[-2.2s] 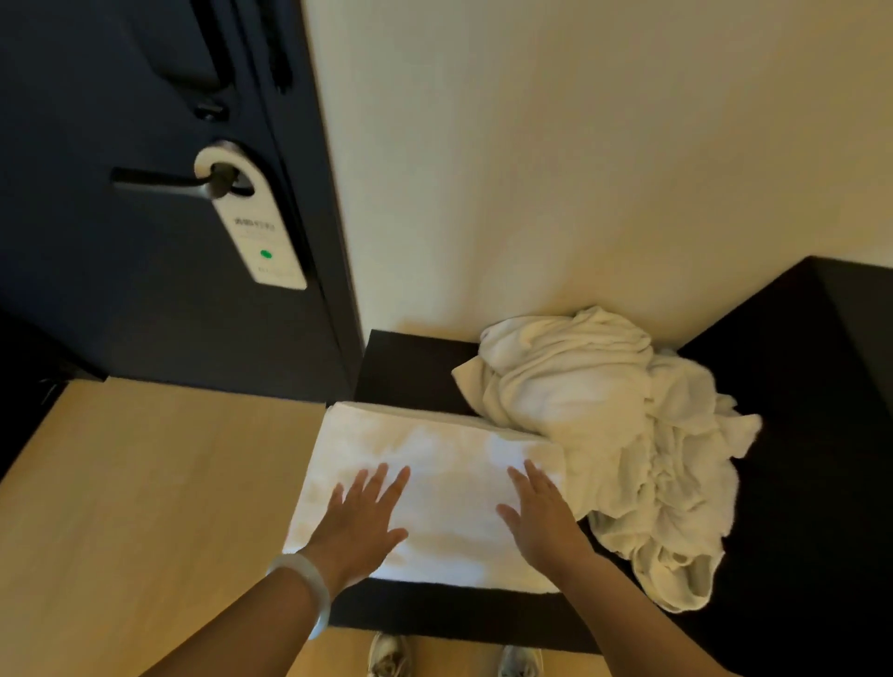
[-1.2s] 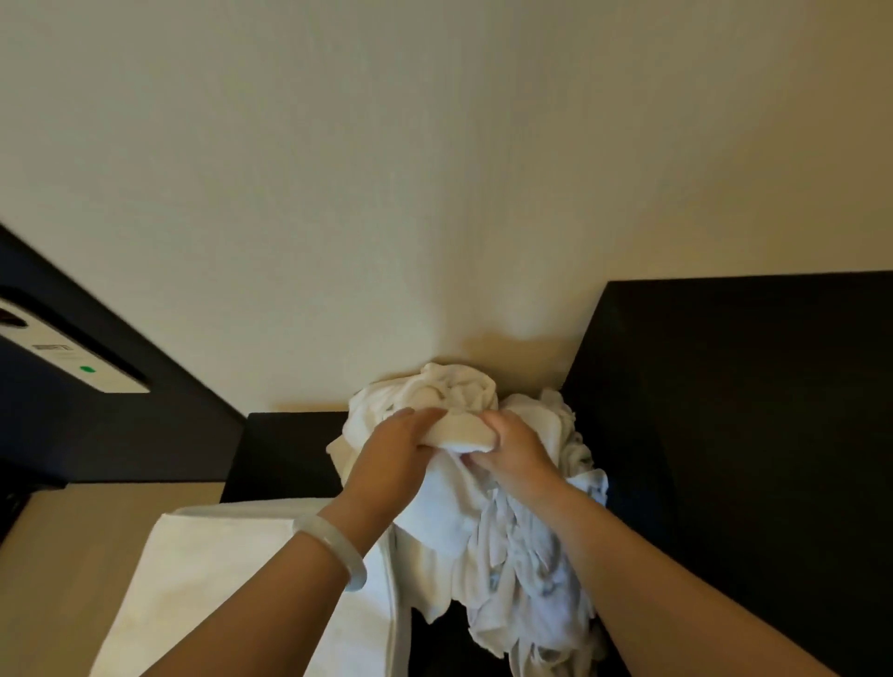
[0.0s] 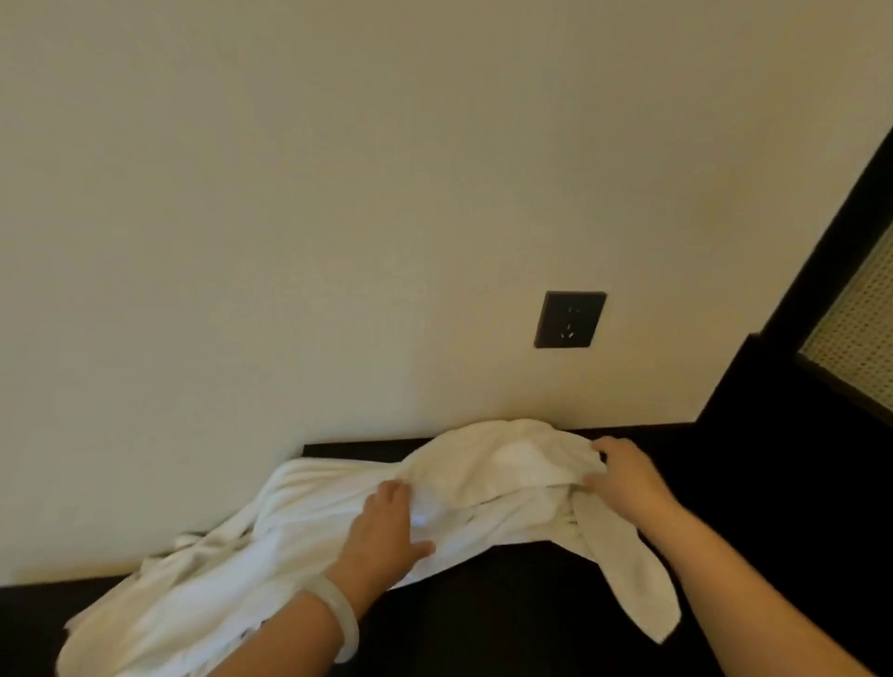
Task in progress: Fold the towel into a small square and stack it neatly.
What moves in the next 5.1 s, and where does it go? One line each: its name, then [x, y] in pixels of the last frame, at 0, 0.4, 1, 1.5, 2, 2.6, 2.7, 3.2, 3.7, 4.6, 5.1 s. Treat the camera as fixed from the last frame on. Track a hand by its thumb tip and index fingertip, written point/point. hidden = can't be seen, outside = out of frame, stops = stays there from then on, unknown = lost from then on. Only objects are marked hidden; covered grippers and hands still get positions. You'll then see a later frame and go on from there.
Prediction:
large white towel: [419, 510] [395, 526] [460, 496] [498, 508] [578, 417] [492, 505] [495, 504] [585, 448] [437, 518] [440, 498] [456, 521]
left hand: [435, 536]/[407, 477] [447, 503]/[450, 501] [565, 418]/[567, 440] [620, 449]/[609, 458] [464, 340]/[476, 339] [584, 437]/[572, 439] [548, 445]/[532, 449] [559, 305]/[559, 337] [565, 521]/[553, 529] [557, 437]/[535, 450] [564, 457]/[546, 488]
right hand: [582, 478]/[590, 455] [429, 510]/[421, 482] [593, 418]/[594, 402] [717, 400]/[711, 401] outside [584, 443]/[585, 441] [621, 404]/[612, 399] [829, 238]/[812, 248] [588, 483]/[592, 485] [598, 422]/[609, 418] [659, 377]/[665, 392]

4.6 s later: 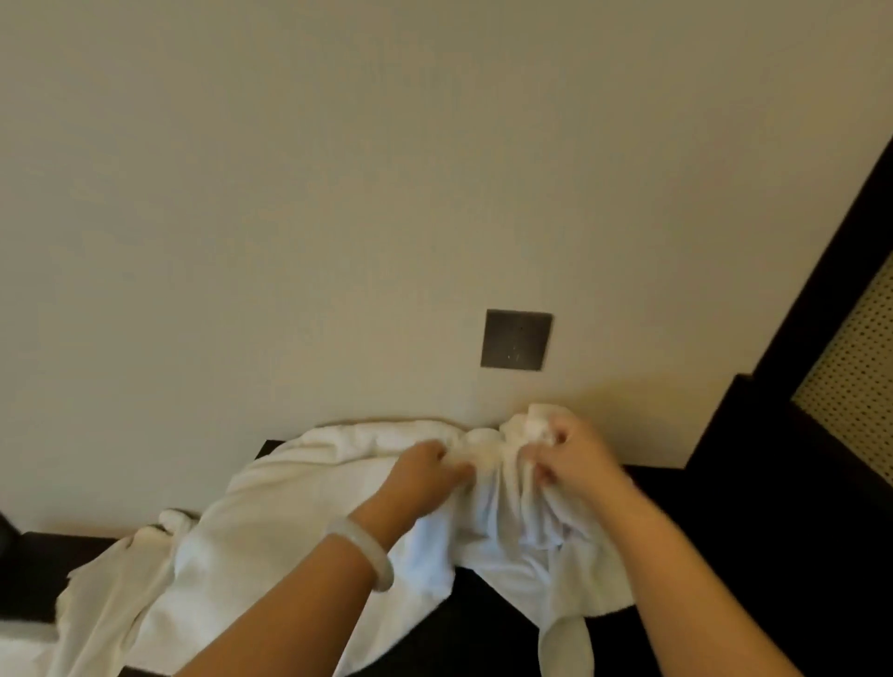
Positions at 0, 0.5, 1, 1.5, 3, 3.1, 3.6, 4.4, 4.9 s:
large white towel: [377, 510] [360, 534] [387, 551] [381, 570] [386, 565] [393, 577] [416, 582] [415, 561] [430, 565]
left hand: [475, 460]/[449, 470] [441, 477]/[412, 506] [530, 583]/[538, 563] [536, 631]/[518, 608] [498, 642]/[551, 617] [502, 619]/[551, 617] [511, 643]/[529, 575] [582, 669]/[604, 649] [554, 604]/[546, 603]
right hand: [522, 449]/[536, 447] [558, 405]/[565, 422] [538, 593]/[520, 589] [554, 617]/[537, 602] outside outside outside outside outside

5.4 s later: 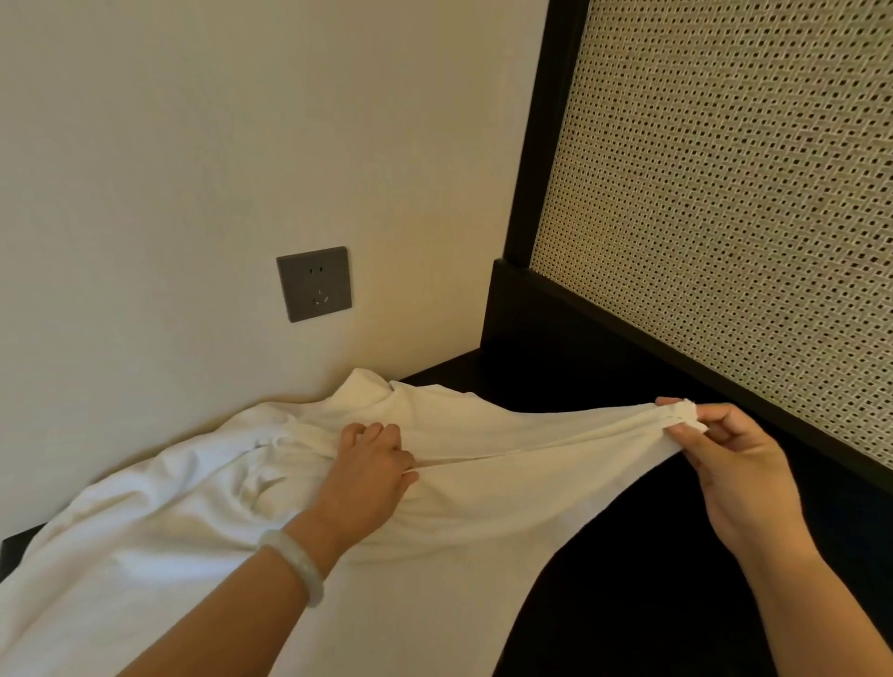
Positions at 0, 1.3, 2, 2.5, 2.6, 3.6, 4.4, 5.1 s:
large white towel: [335, 530] [254, 352] [353, 558] [338, 535] [340, 534] outside outside outside
left hand: [412, 487]/[403, 485] outside [134, 574]/[212, 541] [166, 508]/[165, 527] [165, 519]/[147, 550] unknown
right hand: [673, 421]/[676, 412] [496, 158]/[514, 161] [500, 344]/[498, 337] [502, 313]/[497, 302] [496, 310]/[491, 297] outside outside outside

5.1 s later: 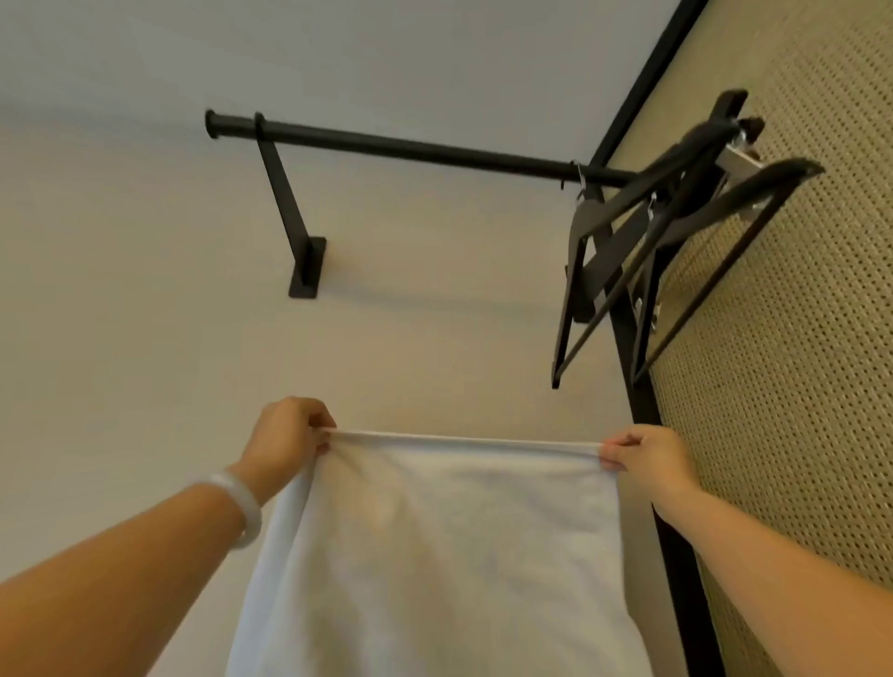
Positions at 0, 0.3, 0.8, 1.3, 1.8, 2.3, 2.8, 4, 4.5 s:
large white towel: [446, 565] outside outside outside hidden hidden hidden hidden hidden
left hand: [317, 443]/[334, 440] [298, 622]/[309, 624] outside unknown
right hand: [602, 454]/[607, 455] [620, 613]/[626, 606] outside unknown

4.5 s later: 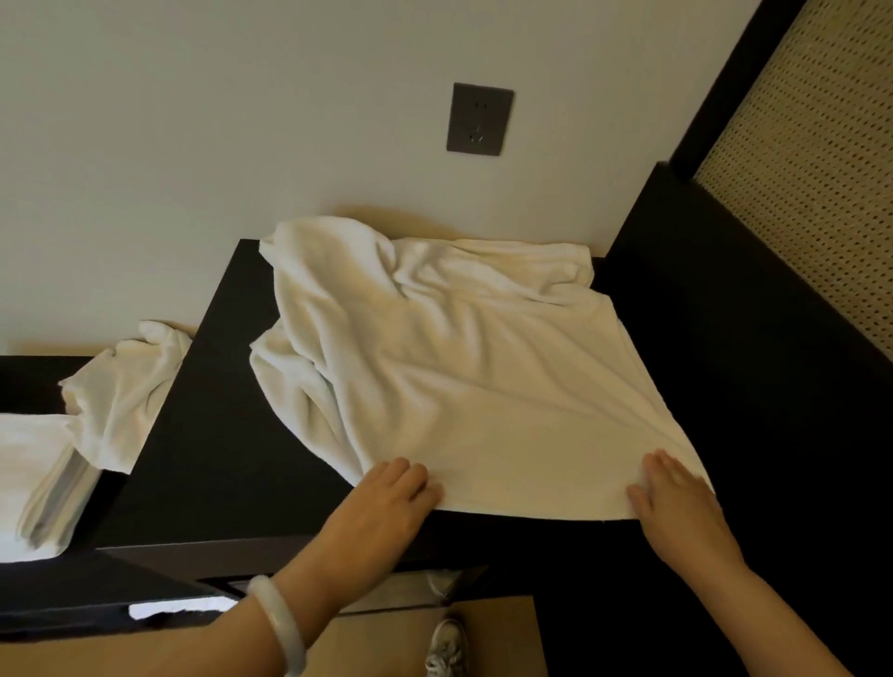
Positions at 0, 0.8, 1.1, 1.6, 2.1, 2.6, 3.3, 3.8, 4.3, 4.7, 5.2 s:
large white towel: [474, 377] [483, 383] [480, 386] [460, 387] [457, 390] [457, 390] [438, 388] [419, 394] [399, 398] stops
left hand: [406, 539]/[437, 500] [387, 477]/[365, 470] [350, 488]/[333, 491] [258, 453]/[259, 417] [306, 485]/[312, 468] [270, 514]/[276, 485] [256, 471]/[248, 457] [68, 438]/[80, 406] [40, 538]/[88, 508] [87, 437]/[107, 451] [122, 399]/[128, 414]
right hand: [637, 477]/[647, 458] [427, 449]/[440, 409] [426, 447]/[439, 406] [426, 449]/[439, 400] [425, 449]/[439, 404] [426, 450]/[439, 399] [359, 439]/[371, 406] [358, 441]/[371, 409] [353, 443]/[373, 403] [351, 444]/[371, 399] [350, 443]/[364, 402]

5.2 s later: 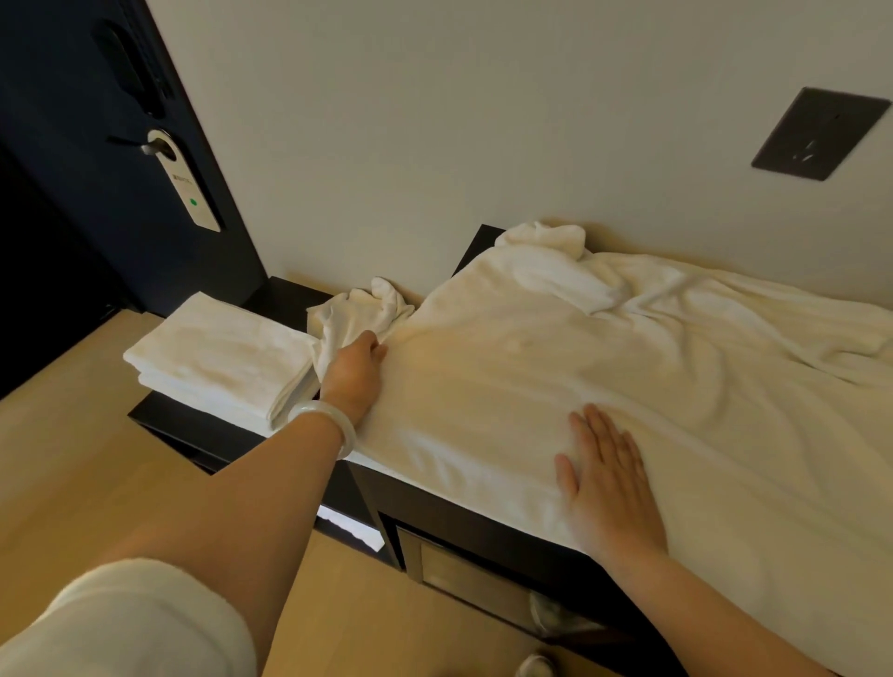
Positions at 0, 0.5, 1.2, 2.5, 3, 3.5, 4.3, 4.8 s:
large white towel: [628, 426] [641, 420] [625, 432] [625, 433] [619, 435] [657, 439] [642, 411] [637, 405]
left hand: [380, 342]/[378, 356] [519, 445]/[512, 391] [572, 433]/[566, 390] [662, 493]/[668, 457] [670, 513]/[665, 475] [520, 398]/[510, 355] [447, 355]/[425, 331] [438, 330]/[451, 340]
right hand: [564, 455]/[578, 417] [551, 455]/[580, 422] [728, 502]/[733, 453] outside outside [749, 470]/[753, 426] [649, 404]/[655, 384] [650, 395]/[654, 373]

